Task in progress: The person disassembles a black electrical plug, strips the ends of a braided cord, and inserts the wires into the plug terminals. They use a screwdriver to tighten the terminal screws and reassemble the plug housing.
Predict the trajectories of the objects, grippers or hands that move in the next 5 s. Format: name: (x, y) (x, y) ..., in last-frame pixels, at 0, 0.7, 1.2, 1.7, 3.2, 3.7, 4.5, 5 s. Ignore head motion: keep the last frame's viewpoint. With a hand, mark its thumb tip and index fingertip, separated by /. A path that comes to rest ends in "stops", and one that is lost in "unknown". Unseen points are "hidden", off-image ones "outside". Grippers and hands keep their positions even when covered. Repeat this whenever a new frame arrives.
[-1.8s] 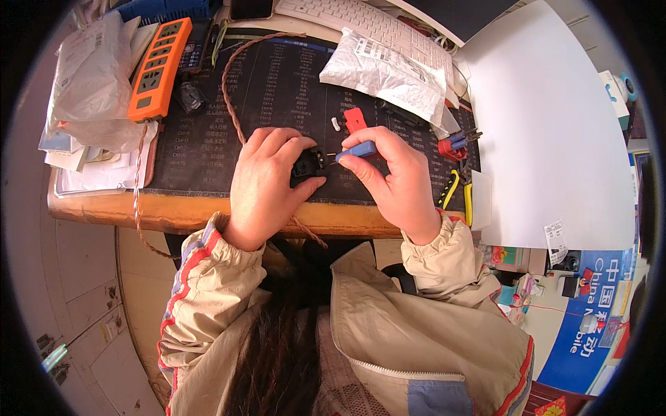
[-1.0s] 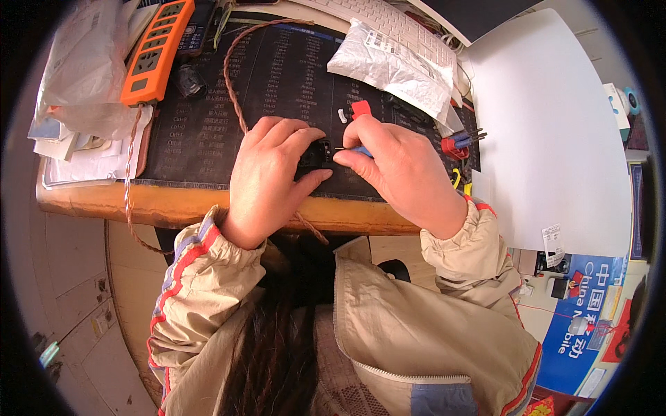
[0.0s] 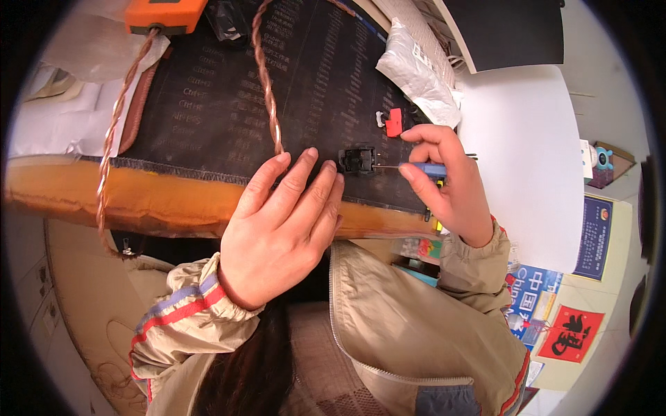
small blue-handled screwdriver: (419, 168) (414, 169) (416, 173) (448, 152) (411, 155) stops
twisted copper-colored cord: (268, 99) (268, 99) (268, 99) (268, 99) (250, 239) (347, 236) (361, 270) (351, 260)
right hand: (405, 173)/(407, 139) (405, 176)/(403, 142) (410, 182)/(401, 145) (438, 161)/(442, 132) (411, 165)/(419, 152) (367, 250)/(362, 231) (395, 258)/(393, 234) (377, 270)/(379, 256)

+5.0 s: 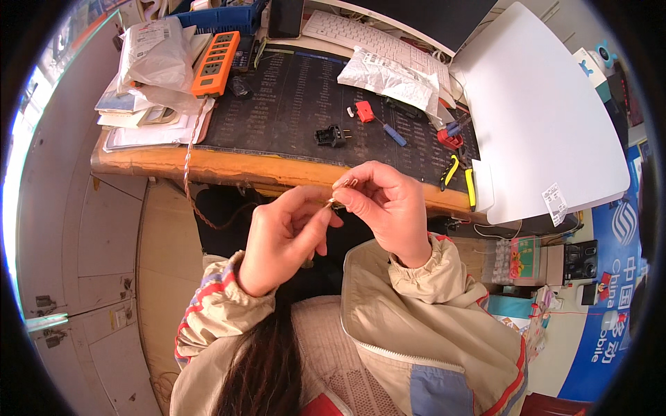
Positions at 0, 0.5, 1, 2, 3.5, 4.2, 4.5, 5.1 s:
twisted copper-colored cord: (329, 203) (312, 203) (315, 189) (324, 213) (313, 141) (316, 179) (321, 176) (318, 163)
left hand: (327, 209)/(330, 203) (299, 186)/(305, 191) (314, 188)/(315, 199) (322, 199)/(318, 207) (297, 125)/(310, 137) (304, 190)/(303, 181) (313, 194)/(312, 180) (311, 167)/(316, 172)
right hand: (333, 194)/(340, 187) (311, 202)/(330, 205) (322, 203)/(324, 208) (325, 191)/(329, 194) (324, 154)/(322, 132) (334, 167)/(334, 155) (323, 188)/(321, 180) (304, 208)/(309, 199)

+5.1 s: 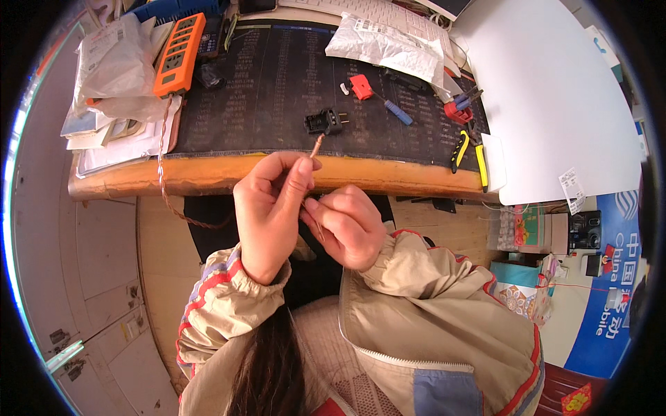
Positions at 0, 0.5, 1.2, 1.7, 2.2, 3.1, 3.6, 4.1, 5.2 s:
twisted copper-colored cord: (312, 156) (297, 161) (306, 154) (312, 155) (311, 160) (308, 152) (311, 148) (308, 150) (283, 159)
left hand: (305, 164)/(312, 168) (297, 133)/(294, 129) (310, 129)/(310, 123) (311, 128)/(311, 128) (309, 135)/(308, 128) (308, 129)/(307, 124) (306, 128)/(308, 122) (302, 130)/(302, 124) (278, 136)/(278, 131)
right hand: (301, 212)/(307, 203) (340, 138)/(333, 101) (346, 146)/(331, 109) (342, 144)/(329, 109) (344, 148)/(330, 109) (337, 149)/(328, 111) stops

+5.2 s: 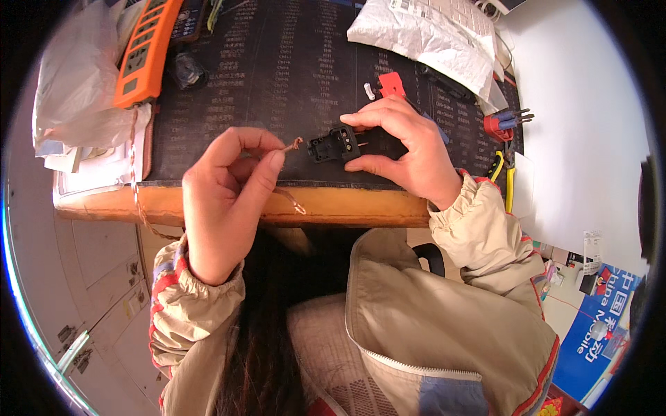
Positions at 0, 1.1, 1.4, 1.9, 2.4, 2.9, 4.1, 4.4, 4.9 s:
black electrical plug: (334, 145) (330, 156) (330, 156) (330, 156) (330, 156) (330, 156) (346, 137) stops
twisted copper-colored cord: (283, 191) (299, 261) (305, 274) (298, 281) (298, 278) (302, 275) (321, 177) (327, 177) (330, 178)
left hand: (277, 159)/(277, 152) (306, 229)/(305, 220) (309, 245)/(309, 237) (307, 256)/(311, 244) (305, 249)/(304, 241) (306, 246)/(306, 240) (316, 146)/(312, 138) (320, 147)/(315, 143) (321, 146)/(316, 149)
right hand: (352, 172)/(345, 119) (329, 228)/(332, 212) (320, 243)/(329, 224) (327, 254)/(326, 254) (319, 248)/(327, 239) (322, 248)/(328, 238) (373, 126)/(359, 107) (369, 131)/(357, 113) (358, 137)/(344, 118)

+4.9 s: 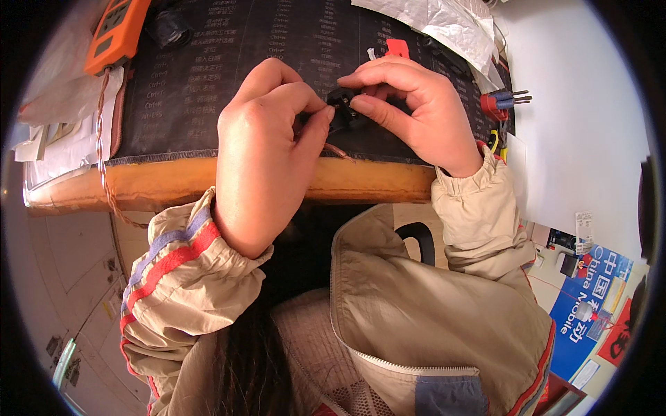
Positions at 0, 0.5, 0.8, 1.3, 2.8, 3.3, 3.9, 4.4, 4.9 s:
small blue-handled screwdriver: hidden hidden hidden hidden hidden hidden (460, 94) (404, 84) (376, 86)
twisted copper-colored cord: (330, 148) (324, 163) (327, 154) (123, 172) (304, 157) (308, 154) (319, 155) (327, 157) (329, 157)
left hand: (320, 112)/(315, 115) (315, 116)/(318, 105) (306, 114)/(312, 106) (302, 133)/(312, 120) (299, 117)/(301, 112) (300, 121)/(299, 117) (305, 121)/(302, 122) (314, 120)/(307, 121) (314, 119)/(308, 120)
right hand: (359, 106)/(344, 84) (358, 110)/(340, 84) (359, 131)/(338, 86) (352, 133)/(336, 87) (351, 136)/(337, 90) (360, 129)/(347, 74) (457, 116)/(462, 102) (403, 106)/(399, 79) (381, 118)/(384, 80)

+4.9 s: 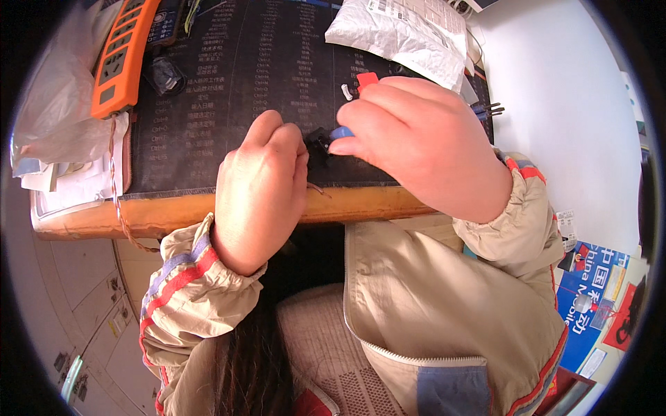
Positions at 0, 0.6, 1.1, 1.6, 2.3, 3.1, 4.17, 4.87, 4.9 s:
black electrical plug: (317, 146) (317, 146) (317, 146) (317, 146) (317, 146) (324, 146) (314, 155) (310, 160) (310, 160)
small blue-handled screwdriver: (340, 134) (344, 131) hidden hidden (356, 131) hidden (336, 112) (327, 129) (325, 128)
twisted copper-colored cord: (312, 186) (314, 185) (314, 184) (322, 185) (325, 182) (308, 158) (302, 160) stops
left hand: (298, 153)/(292, 155) (300, 149)/(293, 155) (300, 149)/(293, 155) (303, 160)/(297, 158) (314, 150)/(307, 152) (300, 165)/(296, 165) (293, 166)/(292, 164) stops
right hand: (353, 152)/(352, 121) (338, 145)/(350, 118) (360, 148)/(363, 139) (354, 149)/(371, 137) (364, 139)/(371, 118) (360, 147)/(367, 137) (349, 147)/(343, 135) stops

